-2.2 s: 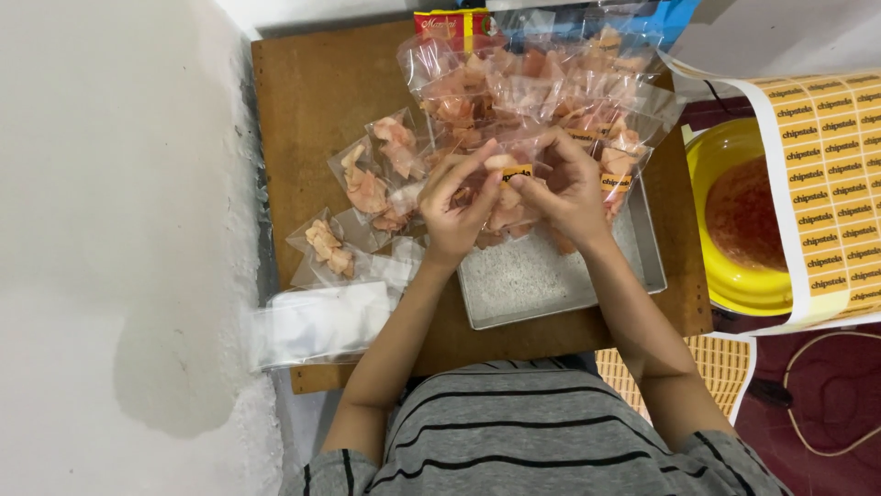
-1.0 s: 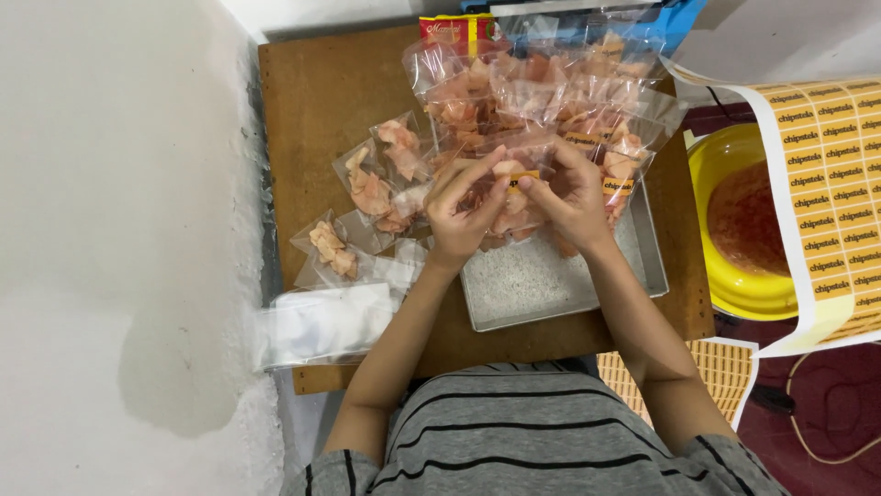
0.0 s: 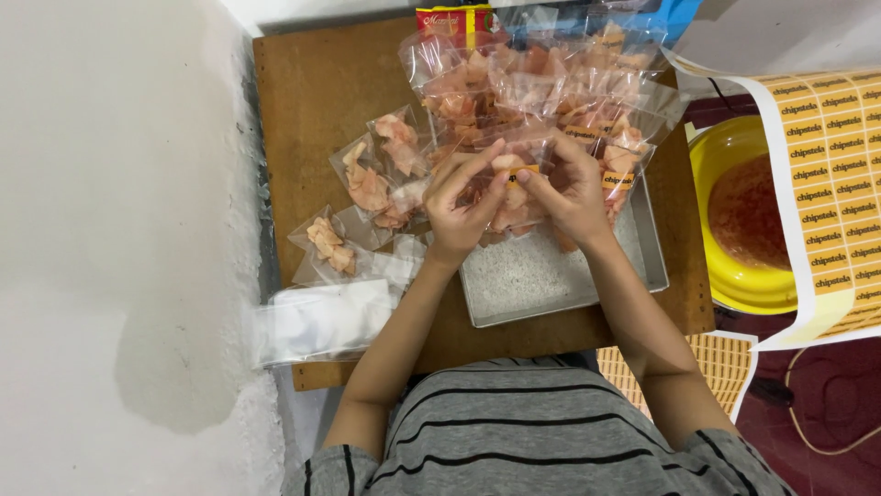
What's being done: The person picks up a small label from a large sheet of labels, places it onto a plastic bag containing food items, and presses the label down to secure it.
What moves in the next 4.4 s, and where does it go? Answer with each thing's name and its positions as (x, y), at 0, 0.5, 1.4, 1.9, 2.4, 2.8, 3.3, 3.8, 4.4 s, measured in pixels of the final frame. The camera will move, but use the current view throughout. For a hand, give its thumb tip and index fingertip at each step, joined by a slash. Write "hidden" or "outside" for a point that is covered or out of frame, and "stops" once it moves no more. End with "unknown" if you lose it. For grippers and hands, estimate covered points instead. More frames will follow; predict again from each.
right hand: (510, 165)/(511, 140) (509, 164)/(512, 141) (510, 162)/(515, 143) (518, 167)/(517, 139) (514, 168)/(511, 137) (515, 168)/(511, 134) (515, 168)/(511, 134) (528, 168)/(503, 132) (522, 166)/(507, 132)

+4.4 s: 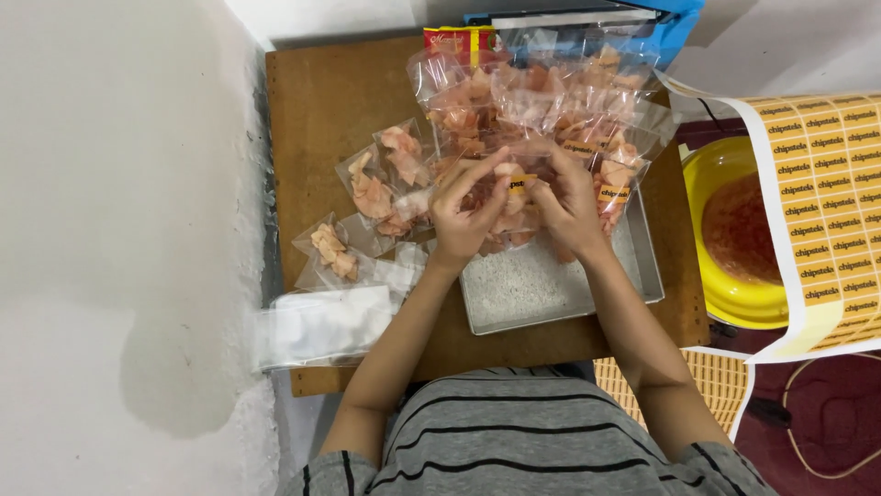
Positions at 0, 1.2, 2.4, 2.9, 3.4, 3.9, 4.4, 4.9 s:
small orange label: (520, 183) (527, 180) (510, 187) (513, 183) (511, 186) (517, 186) (511, 189) (496, 181)
left hand: (511, 175)/(504, 149) (511, 174)/(500, 146) (501, 167)/(502, 146) (510, 172)/(497, 141) (507, 173)/(495, 144) (510, 171)/(498, 137) (506, 170)/(501, 138) (506, 170)/(496, 132)
right hand: (524, 175)/(509, 142) (511, 175)/(507, 146) (514, 180)/(495, 143) (521, 170)/(502, 144) (506, 176)/(499, 145) (516, 173)/(494, 148) (517, 178)/(502, 146) (509, 183)/(503, 148)

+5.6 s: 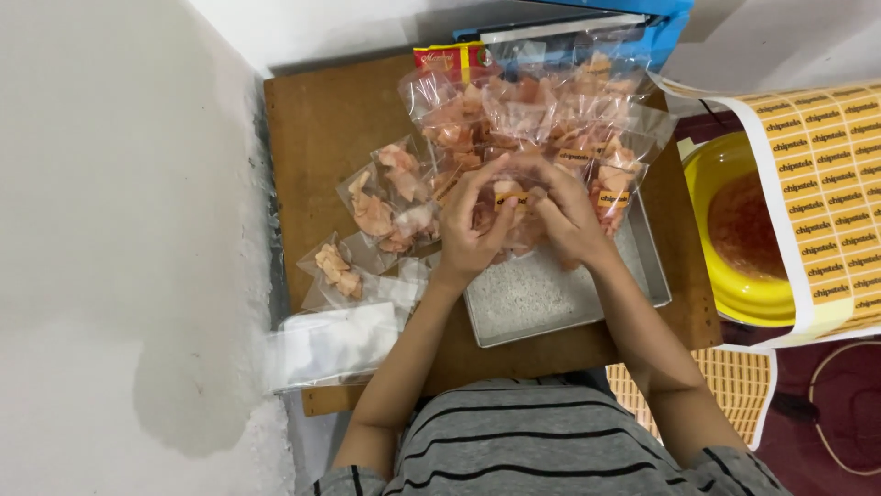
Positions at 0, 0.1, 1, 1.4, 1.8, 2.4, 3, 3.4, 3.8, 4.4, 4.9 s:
clear bag of pink chips: (511, 209) (513, 211) (637, 297) (617, 289) (593, 250) (573, 246) (571, 231) (556, 223) (529, 224) (523, 213) (528, 202)
small orange label: (509, 197) (509, 198) (642, 298) (625, 291) (607, 252) (582, 252) (572, 226) (559, 214) (527, 206) (529, 208) (526, 194)
left hand: (514, 193)/(505, 153) (515, 192)/(505, 153) (631, 301)/(641, 251) (608, 280)/(615, 240) (594, 258)/(597, 217) (583, 235)/(593, 198) (575, 224)/(579, 182) (553, 208)/(566, 184) (534, 203)/(536, 179) (525, 191)/(530, 176) (541, 196)/(537, 166)
right hand: (518, 191)/(496, 160) (514, 196)/(499, 161) (647, 316)/(652, 258) (640, 298)/(632, 248) (614, 260)/(607, 215) (587, 245)/(581, 196) (576, 229)/(565, 183) (563, 214)/(539, 172) (540, 213)/(511, 170) (539, 205)/(521, 162) (542, 192)/(533, 152)

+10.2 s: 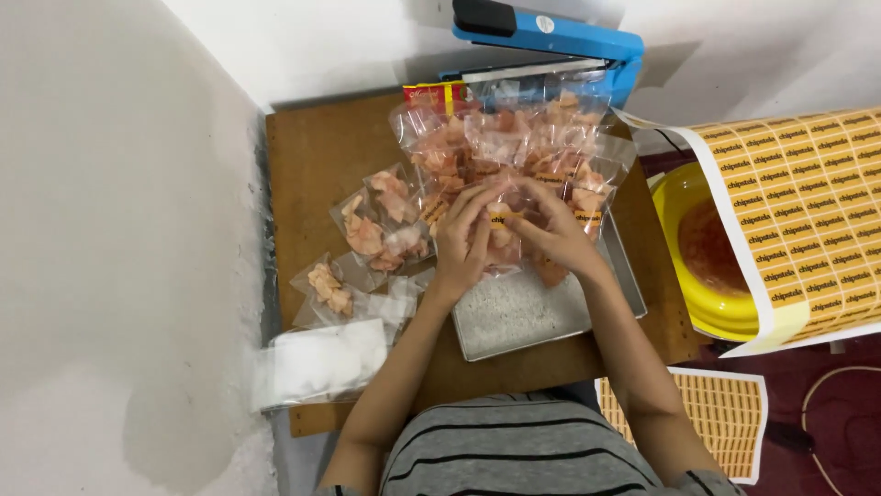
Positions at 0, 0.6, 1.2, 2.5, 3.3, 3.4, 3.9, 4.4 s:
clear bag of pink chips: (501, 227) (498, 226) (502, 227) (601, 295) (587, 241) (595, 239) (602, 230) (591, 234)
small orange label: (502, 218) (506, 217) (510, 218) (617, 300) (596, 240) (606, 240) (610, 228) (598, 232)
left hand: (485, 208)/(507, 184) (501, 214)/(508, 183) (497, 209)/(513, 191) (616, 296)/(636, 272) (559, 293)/(573, 261) (555, 290)/(577, 262) (561, 258)/(582, 237) (556, 257)/(576, 226)
right hand: (502, 221)/(499, 180) (497, 222)/(493, 179) (516, 217)/(499, 174) (628, 298)/(623, 256) (602, 244)/(614, 211) (612, 246)/(620, 213) (621, 230)/(629, 204) (586, 273)/(607, 207)

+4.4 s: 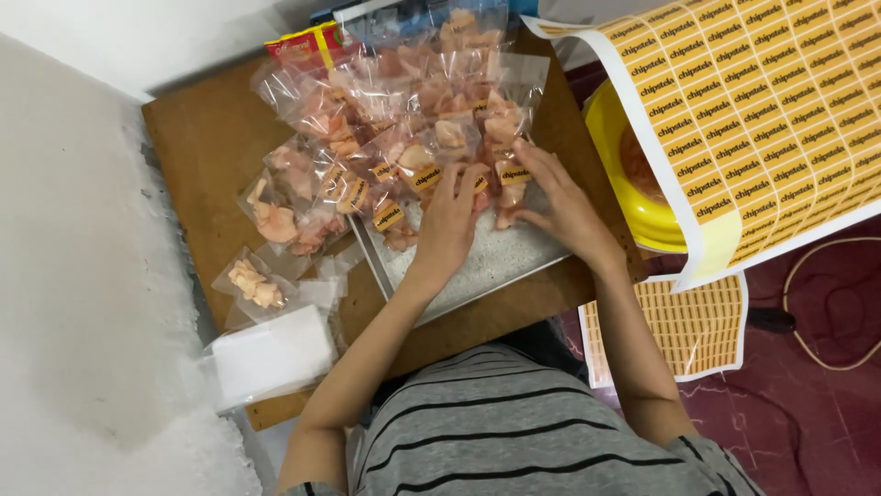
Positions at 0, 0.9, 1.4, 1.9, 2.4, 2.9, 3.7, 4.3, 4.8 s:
clear bag of pale orange chips: (255, 284) (255, 284) (255, 284) (259, 277) (225, 278) (392, 206) (477, 202) (472, 209) (472, 209)
large sheet of orange labels: (750, 124) (750, 124) (750, 124) (750, 124) (750, 124) (750, 124) (750, 124) (742, 151) (741, 145)
left hand: (476, 207)/(486, 171) (463, 222)/(486, 197) (255, 304)/(241, 286) (228, 314)/(247, 278) (196, 307)/(192, 282) (365, 271)/(363, 244) (507, 234)/(494, 191) (721, 241)/(712, 235) (727, 232)/(710, 232)
right hand: (510, 219)/(512, 144) (498, 214)/(486, 170) (356, 269)/(306, 253) (256, 308)/(237, 310) (225, 312)/(186, 285) (376, 267)/(376, 202) (554, 246)/(582, 204) (750, 229)/(764, 210) (703, 223)/(717, 212)

